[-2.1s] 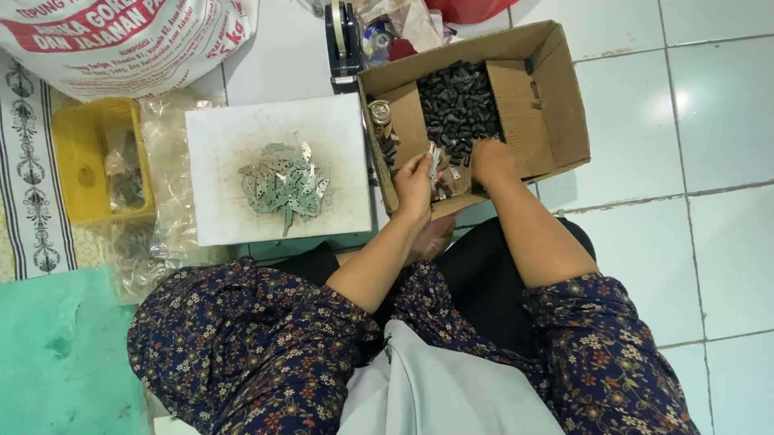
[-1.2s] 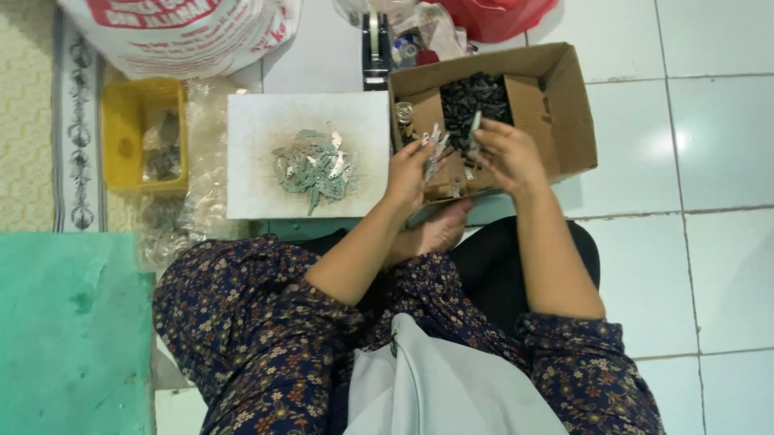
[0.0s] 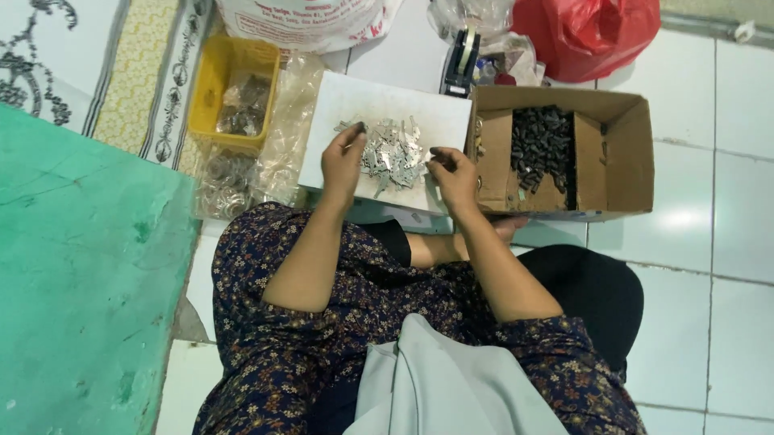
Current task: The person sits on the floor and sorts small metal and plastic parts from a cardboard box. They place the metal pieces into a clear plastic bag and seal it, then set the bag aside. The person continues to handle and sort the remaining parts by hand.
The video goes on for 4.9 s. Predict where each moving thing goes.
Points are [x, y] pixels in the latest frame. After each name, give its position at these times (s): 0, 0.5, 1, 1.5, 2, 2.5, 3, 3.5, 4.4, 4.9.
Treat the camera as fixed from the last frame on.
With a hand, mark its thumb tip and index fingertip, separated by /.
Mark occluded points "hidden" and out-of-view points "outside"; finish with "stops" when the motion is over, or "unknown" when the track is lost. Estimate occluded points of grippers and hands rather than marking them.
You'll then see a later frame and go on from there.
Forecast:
open cardboard box: [559, 152] [561, 148] [557, 153] [557, 153] [557, 156] [566, 160] [559, 161] [568, 159] [571, 159] [577, 155]
few flat metal plates: hidden hidden hidden hidden hidden hidden hidden hidden [551, 172] [437, 160]
left hand: [362, 136]/[359, 126] [521, 208]/[527, 188] [544, 238]/[558, 221] [542, 244]/[558, 222] [543, 238]/[558, 221] [559, 212]/[550, 217] [578, 212]/[569, 218] [568, 211]/[570, 220] [563, 159]/[558, 160] [446, 171]/[440, 150]
right hand: [427, 165]/[431, 151] [587, 182]/[608, 151] [594, 188]/[612, 174] [622, 185]/[616, 166] [592, 181]/[597, 186] [587, 196]/[595, 197] [598, 182]/[602, 178] [623, 179]/[616, 158] [619, 165]/[624, 155] [562, 159]/[566, 148]

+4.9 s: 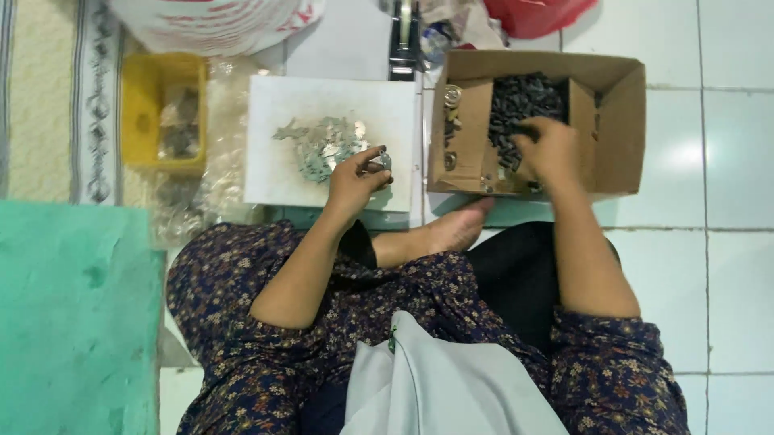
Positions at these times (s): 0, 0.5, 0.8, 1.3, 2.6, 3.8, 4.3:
small clear plastic bag: hidden hidden hidden hidden [223, 212] [312, 225] [328, 223]
few flat metal plates: [377, 162] [319, 158] hidden hidden hidden hidden hidden
left hand: [387, 174]/[380, 150] [311, 173]/[292, 145] [254, 162]/[233, 142] [222, 178]/[204, 167] [204, 180]/[196, 166] [304, 231]/[296, 222] [339, 258]/[334, 242]
right hand: [517, 137]/[521, 124] [333, 159]/[338, 144] [341, 142]/[342, 130] [237, 177]/[232, 168] [244, 205]/[247, 192] [314, 218]/[327, 212] [344, 209]/[336, 176]

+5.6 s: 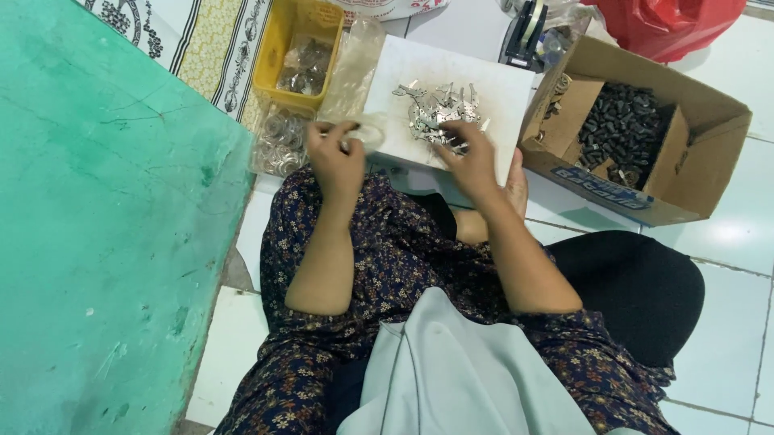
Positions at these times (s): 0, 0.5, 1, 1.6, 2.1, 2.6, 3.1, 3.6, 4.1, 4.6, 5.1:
open cardboard box: [634, 130] [631, 130] [614, 146] stops
small clear plastic bag: [366, 132] [376, 138] [383, 130] [406, 123] [421, 114] [427, 107] [438, 109] [442, 108] [425, 118] [421, 118] [425, 125]
bunch of perforated metal plates: hidden hidden hidden hidden [454, 106] [473, 80] [446, 86] hidden hidden hidden hidden
left hand: [348, 144]/[354, 129] [357, 146]/[367, 132] [365, 138]/[371, 123] [410, 144]/[405, 128] [414, 121]/[410, 103] [417, 112]/[415, 95] [435, 102]/[428, 83] [444, 101]/[440, 79] [424, 99]/[416, 78] [409, 123]/[400, 108] [408, 124]/[402, 113]
right hand: [431, 147]/[439, 124] [532, 142]/[540, 131] [519, 177]/[519, 171] [439, 132]/[448, 105] [461, 115]/[456, 108] [484, 84]/[480, 73] [458, 89]/[455, 83] [471, 107]/[478, 112] [425, 118]/[430, 113] [436, 100]/[439, 82] [448, 129]/[451, 105]

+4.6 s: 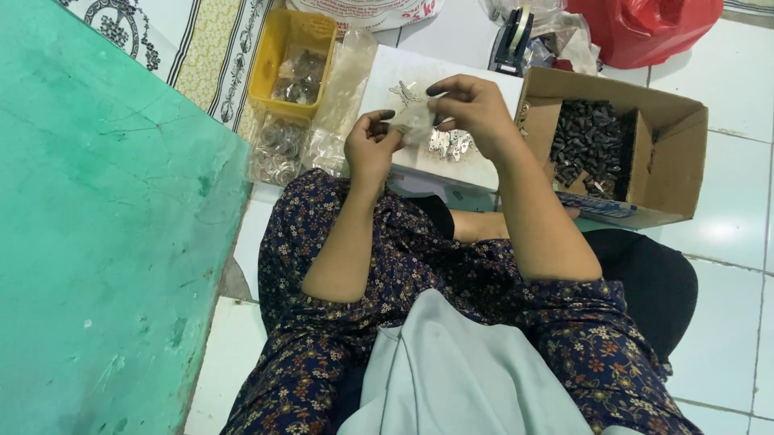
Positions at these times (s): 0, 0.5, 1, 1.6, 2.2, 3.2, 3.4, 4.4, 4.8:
small clear plastic bag: [412, 123] [417, 130] [422, 135] [429, 116] [428, 125] [427, 124] [426, 126] [433, 132] [436, 132]
bunch of perforated metal plates: hidden hidden [443, 111] [462, 110] [434, 103] hidden hidden hidden hidden
left hand: [401, 129]/[392, 114] [400, 129]/[394, 119] [412, 129]/[404, 123] [416, 110]/[410, 107] [424, 104]/[418, 100] [420, 109]/[418, 105] [415, 105]/[412, 101] [420, 111]/[413, 105] [424, 110]/[418, 104]
right hand: [427, 105]/[429, 88] [439, 134]/[442, 111] [453, 122]/[446, 114] [478, 102]/[472, 94] [452, 94]/[436, 88] [426, 113]/[422, 90] [422, 111]/[418, 93] [454, 130]/[458, 125] [465, 116]/[466, 107]

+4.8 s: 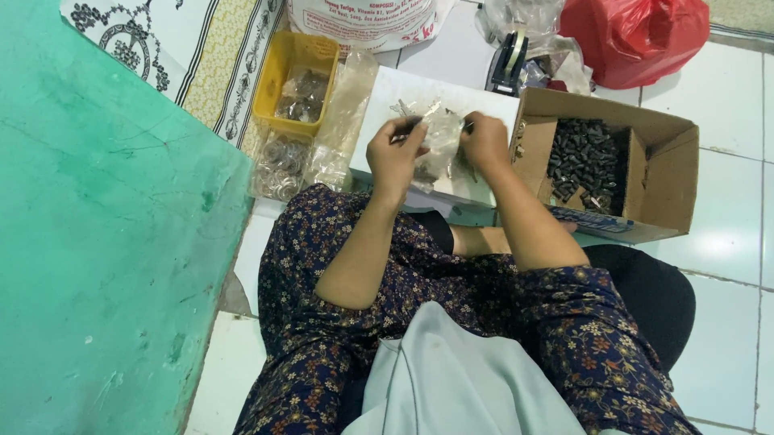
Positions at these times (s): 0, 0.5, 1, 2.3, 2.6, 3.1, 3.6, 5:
small clear plastic bag: [438, 147] [445, 145] [446, 149] [431, 147] [427, 141] [438, 169] [447, 150] [438, 149]
bunch of perforated metal plates: [466, 130] [480, 95] [454, 89] hidden hidden hidden hidden hidden
left hand: [426, 126]/[420, 121] [431, 126]/[438, 117] [439, 127]/[434, 105] [419, 141]/[412, 129] [409, 140]/[407, 134] [422, 161]/[419, 155] [434, 139]/[430, 132] [425, 121]/[423, 122]
right hand: [465, 132]/[466, 123] [489, 88]/[496, 75] [460, 86]/[458, 72] [437, 154]/[432, 112] [428, 130]/[432, 100] [434, 150]/[427, 128] [440, 147]/[443, 138] [435, 126]/[447, 120]

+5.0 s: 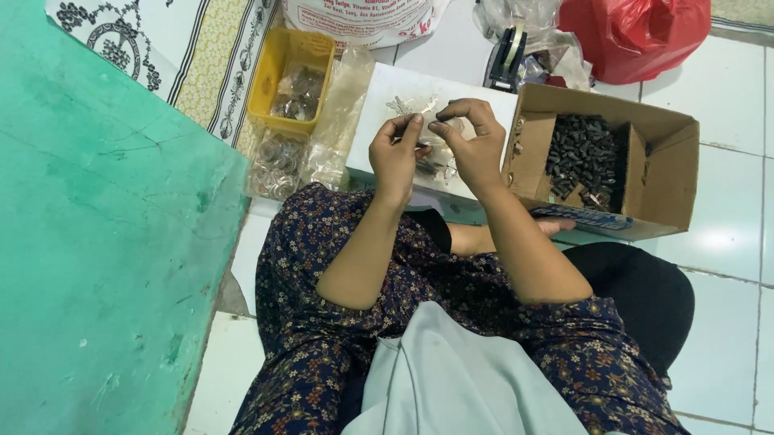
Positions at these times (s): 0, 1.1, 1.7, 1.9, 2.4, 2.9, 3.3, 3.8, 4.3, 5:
small clear plastic bag: [434, 146] [442, 152] [436, 156] [447, 158] [439, 161] [449, 159] [436, 168] [434, 167] [436, 169] [429, 166]
bunch of perforated metal plates: hidden hidden hidden hidden [459, 134] [471, 109] [435, 135] [441, 146] [440, 150] hidden
left hand: [420, 118]/[419, 118] [428, 130]/[423, 127] [422, 135]/[418, 132] [435, 133]/[430, 127] [427, 140]/[422, 136] [435, 136]/[430, 132] [428, 141]/[426, 135] [425, 140]/[424, 131] [424, 142]/[424, 133] [416, 135]/[415, 127]
right hand: [430, 122]/[442, 116] [440, 144]/[450, 131] [442, 141]/[452, 124] [445, 142]/[449, 136] [456, 140]/[459, 136] [460, 102]/[476, 98] [430, 144]/[442, 134] [449, 158]/[448, 147] [453, 159]/[445, 149] [436, 140]/[442, 119]

